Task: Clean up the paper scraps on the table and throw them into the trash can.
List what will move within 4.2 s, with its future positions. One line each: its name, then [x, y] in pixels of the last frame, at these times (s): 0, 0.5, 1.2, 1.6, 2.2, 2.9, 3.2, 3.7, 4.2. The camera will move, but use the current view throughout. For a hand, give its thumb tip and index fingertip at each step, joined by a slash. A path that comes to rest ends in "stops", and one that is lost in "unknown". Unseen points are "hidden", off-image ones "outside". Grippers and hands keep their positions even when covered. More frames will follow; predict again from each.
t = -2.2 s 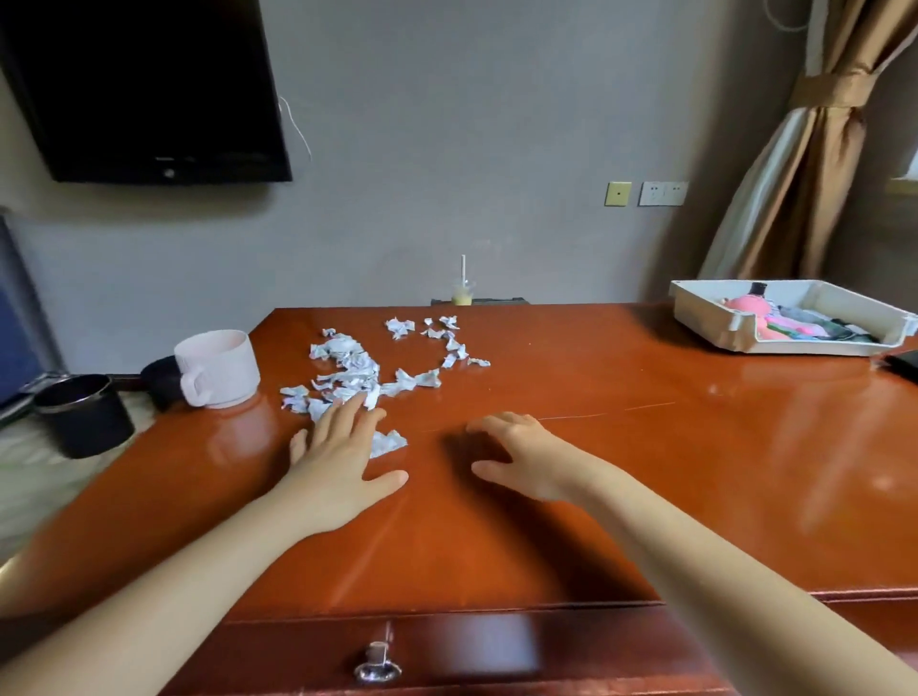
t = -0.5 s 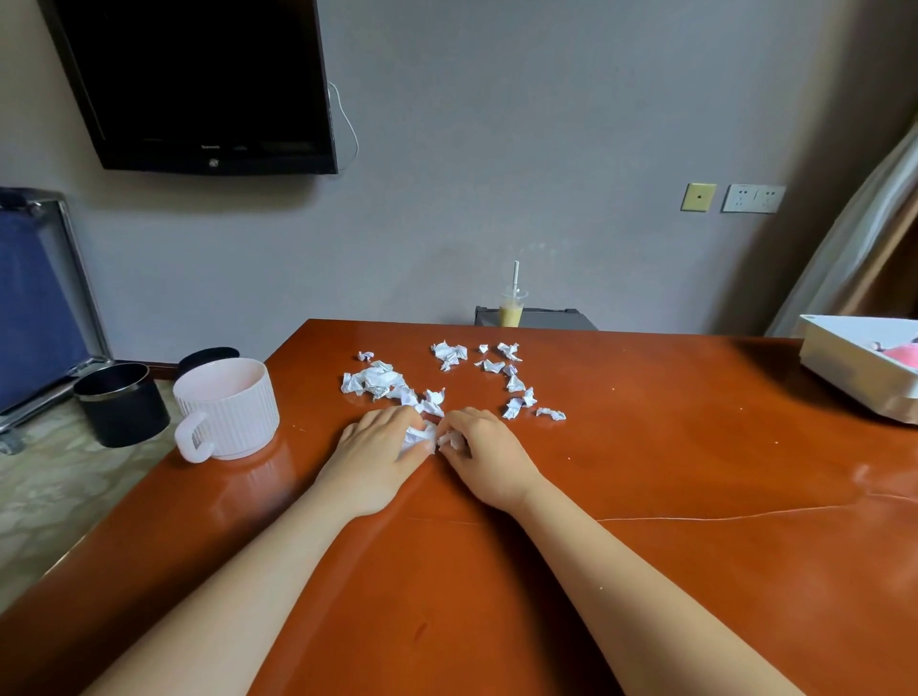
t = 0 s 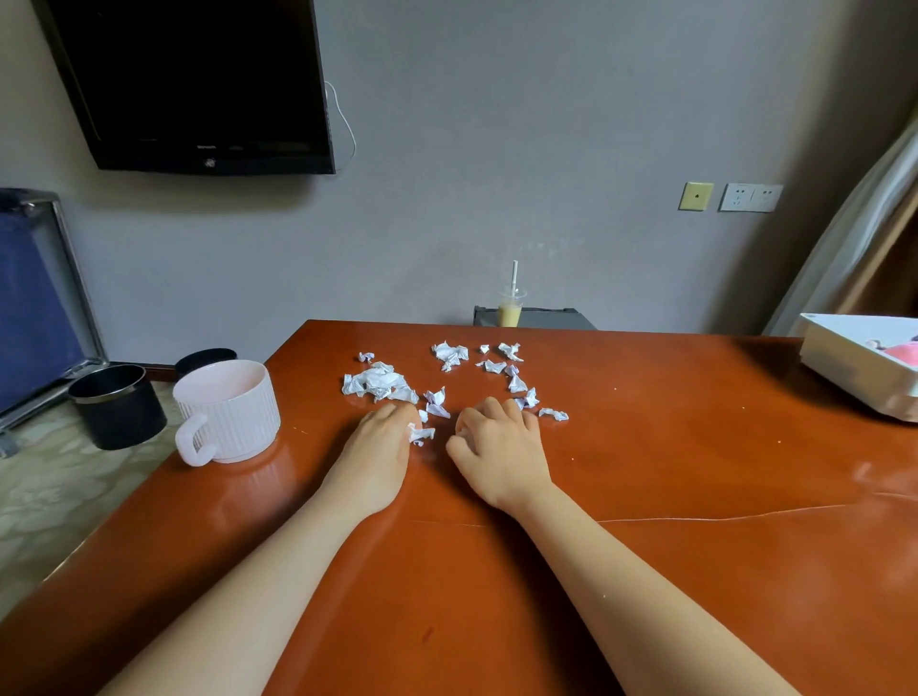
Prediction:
bunch of white paper scraps: [410, 432] [403, 427] [482, 435] [870, 558] hidden hidden hidden hidden hidden
bunch of white paper scraps: [464, 441] [472, 442] [575, 438] outside hidden outside hidden hidden hidden
right hand: [453, 430]/[459, 430] [458, 430]/[460, 426] [536, 417]/[571, 455] [832, 471]/[875, 552] outside outside outside outside outside

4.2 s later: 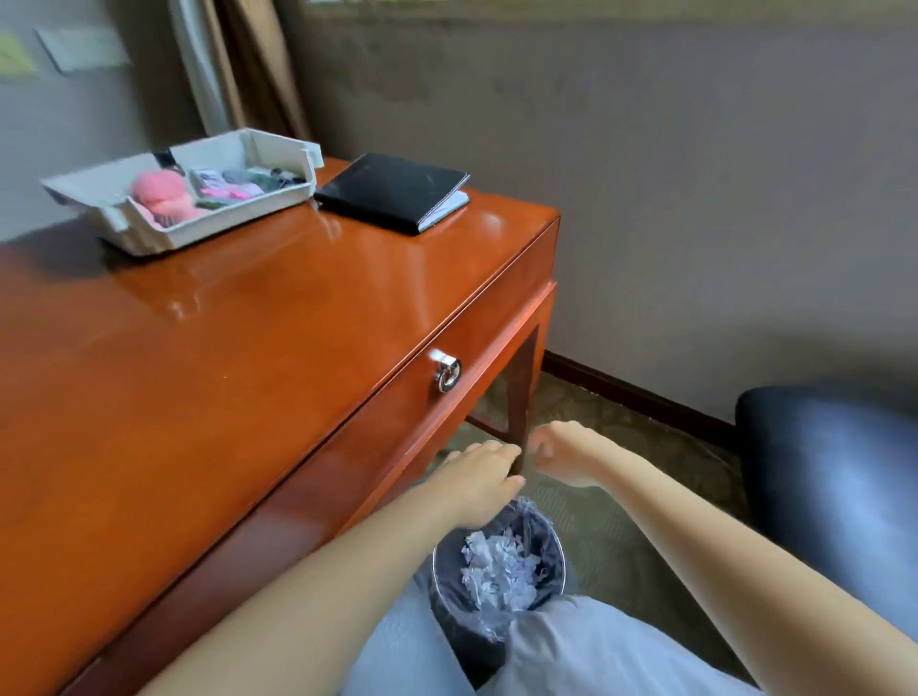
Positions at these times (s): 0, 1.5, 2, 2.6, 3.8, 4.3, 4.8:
left hand: [520, 472]/[515, 442] outside outside outside outside outside outside
right hand: [533, 456]/[529, 454] outside outside outside outside outside outside

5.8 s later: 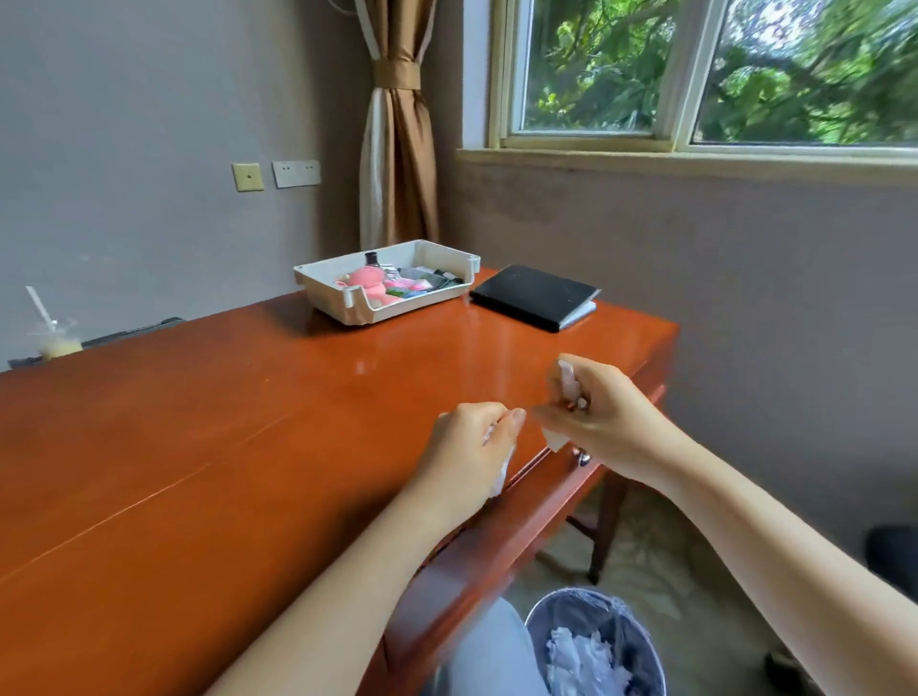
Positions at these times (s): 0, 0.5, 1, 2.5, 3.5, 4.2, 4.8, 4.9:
bunch of white paper scraps: [567, 402] [671, 529] [641, 592] hidden hidden hidden hidden hidden
left hand: [519, 402]/[501, 456] [639, 510]/[623, 542] [611, 591]/[607, 593] [454, 458]/[460, 455] outside outside outside outside
right hand: [534, 408]/[566, 410] [645, 517]/[650, 531] [633, 598]/[648, 598] [498, 412]/[481, 414] outside outside outside outside

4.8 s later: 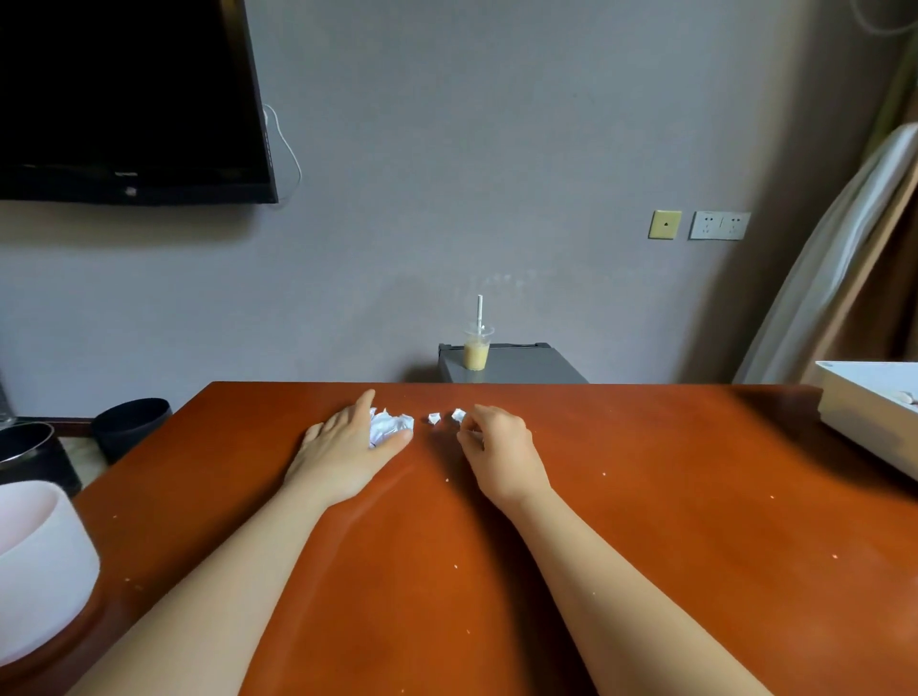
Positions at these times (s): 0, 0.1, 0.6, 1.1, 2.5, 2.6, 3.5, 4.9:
bunch of white paper scraps: [387, 426] [398, 425] [408, 427] [394, 419] hidden hidden hidden hidden
bunch of white paper scraps: [460, 416] [460, 415] [446, 429] hidden hidden hidden hidden hidden
left hand: [410, 424]/[374, 385] [422, 423]/[391, 381] [412, 418]/[409, 427] [382, 413]/[408, 415] [607, 380]/[566, 423] [692, 392]/[649, 443] unknown
right hand: [470, 425]/[468, 433] [459, 415]/[462, 416] [430, 425]/[430, 419] [436, 414]/[453, 429] [609, 377]/[644, 427] [682, 383]/[698, 430] unknown

